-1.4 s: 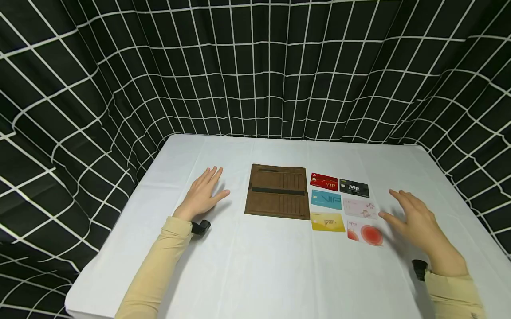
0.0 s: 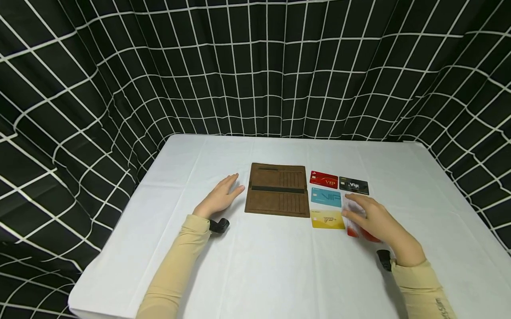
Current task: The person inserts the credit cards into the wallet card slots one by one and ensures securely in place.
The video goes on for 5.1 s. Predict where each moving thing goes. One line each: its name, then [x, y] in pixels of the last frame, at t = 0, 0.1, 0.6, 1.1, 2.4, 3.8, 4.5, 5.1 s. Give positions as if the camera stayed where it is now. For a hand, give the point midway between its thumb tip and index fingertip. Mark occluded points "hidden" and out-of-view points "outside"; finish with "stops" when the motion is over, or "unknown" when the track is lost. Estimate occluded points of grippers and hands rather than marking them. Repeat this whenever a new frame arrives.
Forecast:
left hand: [245, 180] [246, 180] [250, 183] [255, 185] [257, 190] stops
right hand: [349, 205] [347, 206] [339, 208] [334, 212] [337, 218] [338, 220] [340, 217] [345, 216]

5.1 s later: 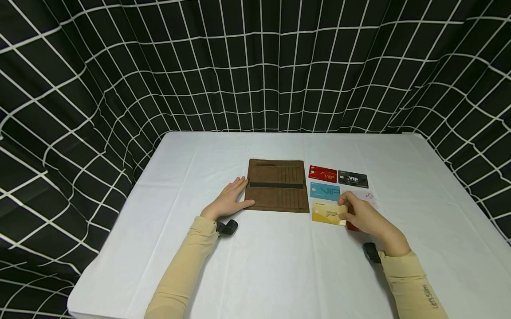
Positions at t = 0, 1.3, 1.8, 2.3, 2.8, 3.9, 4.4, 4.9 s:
yellow card: [329, 214] [315, 191] [301, 195] [295, 195] [294, 200] [289, 199] stops
right hand: [344, 211] [331, 189] [316, 191] [309, 191] [307, 195] [298, 193] [295, 192] [301, 194]

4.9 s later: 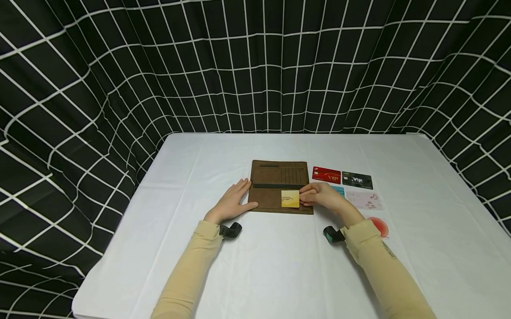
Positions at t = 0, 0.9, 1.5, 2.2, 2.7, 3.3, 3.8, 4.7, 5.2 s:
right hand: [305, 195] [296, 197] [299, 200] [297, 199] [295, 200] [292, 200] [292, 201] [299, 200] [324, 199]

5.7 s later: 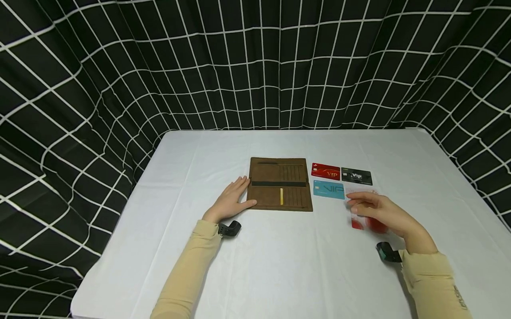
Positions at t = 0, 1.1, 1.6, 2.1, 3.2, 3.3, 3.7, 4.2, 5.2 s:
white card with red circles: [370, 222] [370, 222] [369, 221] [368, 222] [367, 221] [365, 221] [354, 217] [339, 207] [306, 191]
right hand: [355, 203] [382, 219] [381, 221] [381, 224] [382, 219] [380, 218] [371, 212] [356, 204] [322, 190]

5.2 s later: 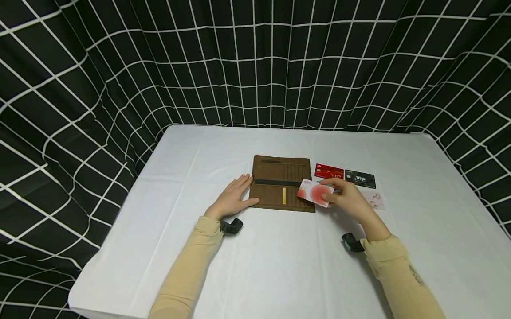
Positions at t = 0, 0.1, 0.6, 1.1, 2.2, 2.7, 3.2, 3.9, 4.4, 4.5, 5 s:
white card with red circles: [315, 193] [312, 194] [306, 193] [305, 193] [303, 198] [302, 198] [300, 198] [299, 197] stops
right hand: [326, 191] [323, 191] [315, 190] [315, 190] [313, 194] [312, 195] [311, 194] [308, 192] [305, 192] [305, 191] [311, 192]

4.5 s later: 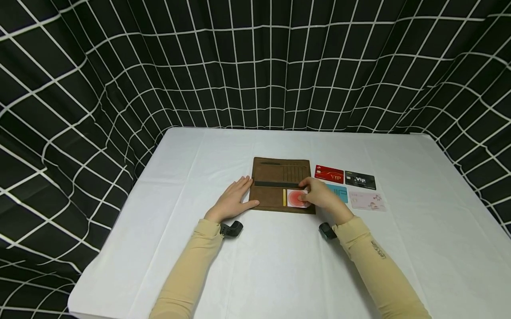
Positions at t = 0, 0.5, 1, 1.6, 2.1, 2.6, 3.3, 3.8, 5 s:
right hand: [305, 193] [311, 193] [312, 200] [307, 200] [305, 199] [303, 199] [303, 200] [302, 199] [298, 202]

